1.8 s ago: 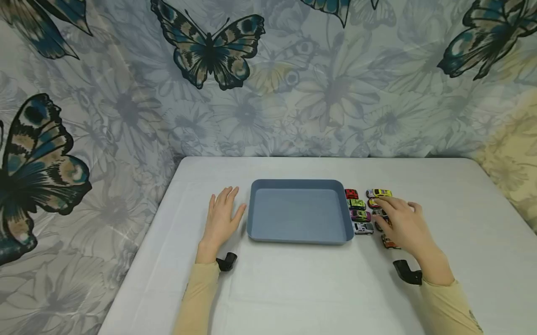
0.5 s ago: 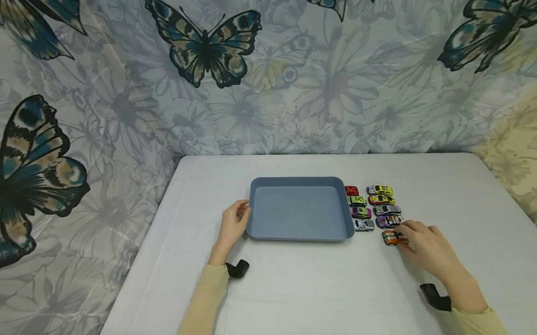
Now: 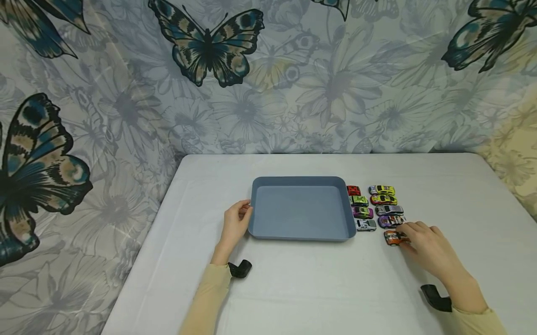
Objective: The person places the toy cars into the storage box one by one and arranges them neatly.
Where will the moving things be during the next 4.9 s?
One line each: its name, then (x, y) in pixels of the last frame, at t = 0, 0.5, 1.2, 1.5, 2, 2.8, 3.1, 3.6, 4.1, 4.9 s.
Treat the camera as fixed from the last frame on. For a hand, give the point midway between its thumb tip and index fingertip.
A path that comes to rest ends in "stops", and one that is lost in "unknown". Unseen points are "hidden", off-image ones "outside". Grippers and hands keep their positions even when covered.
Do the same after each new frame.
orange toy car: (395, 237) (393, 235) (364, 214) (348, 202) (320, 193) (292, 186) (285, 186) (273, 188) (266, 190) (264, 190)
right hand: (408, 238) (407, 238) (376, 216) (360, 205) (329, 194) (300, 187) (292, 187) (280, 189) (275, 189) (272, 190)

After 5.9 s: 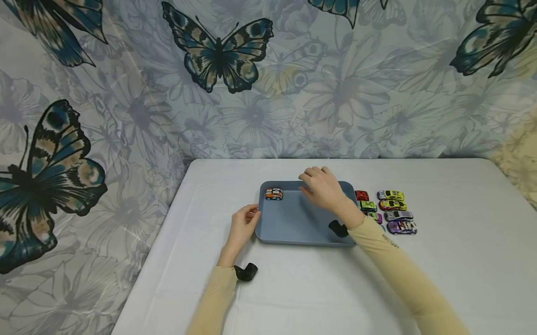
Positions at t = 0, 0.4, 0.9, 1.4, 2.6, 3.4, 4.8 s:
purple and white toy car: (402, 227) (402, 227) (402, 227) (402, 227) (404, 227) (399, 221) (328, 198)
right hand: (307, 185) (344, 188) (391, 211) (411, 222) (416, 230) (414, 223) (340, 199)

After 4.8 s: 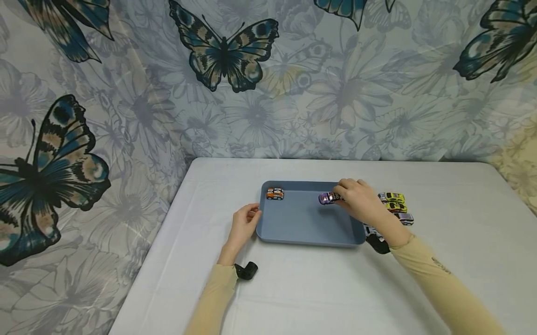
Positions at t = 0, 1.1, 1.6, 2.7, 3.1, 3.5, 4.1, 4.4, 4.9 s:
purple and white toy car: (331, 198) (293, 197) (282, 200) (272, 201) stops
right hand: (342, 199) (303, 199) (293, 202) (283, 203) (283, 203) (284, 201) (304, 193) (319, 194) (349, 198)

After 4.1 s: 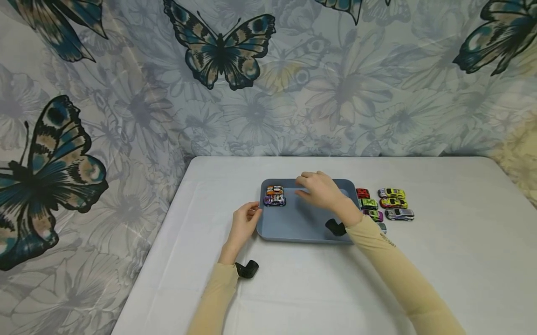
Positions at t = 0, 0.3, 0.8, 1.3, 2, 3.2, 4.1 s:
silver toy car: (399, 214) (399, 214) (399, 214) (399, 214) (399, 214) (398, 213) (375, 196)
right hand: (303, 191) (318, 192) (349, 195) (391, 203) (414, 214) (413, 214) (388, 198)

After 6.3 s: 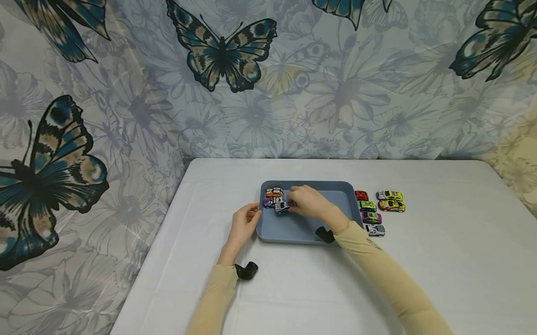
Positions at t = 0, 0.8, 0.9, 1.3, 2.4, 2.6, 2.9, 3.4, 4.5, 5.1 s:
silver toy car: (284, 207) (273, 211) stops
right hand: (296, 209) (285, 212) (285, 213) (285, 214) (314, 199) (329, 195) (349, 194) (383, 198) (408, 207) (407, 207)

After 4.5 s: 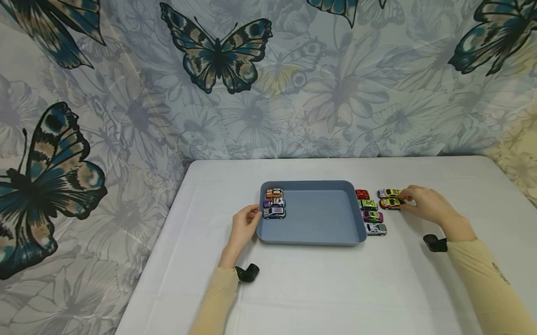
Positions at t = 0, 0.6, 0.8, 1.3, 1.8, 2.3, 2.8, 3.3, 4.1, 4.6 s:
yellow and red toy car: (392, 203) (391, 203) (391, 203) (391, 199) (378, 191) (343, 194) (310, 207) (289, 215) (275, 223) (273, 223)
right hand: (409, 205) (408, 206) (408, 205) (409, 203) (396, 194) (358, 197) (324, 209) (302, 216) (288, 223) (286, 224)

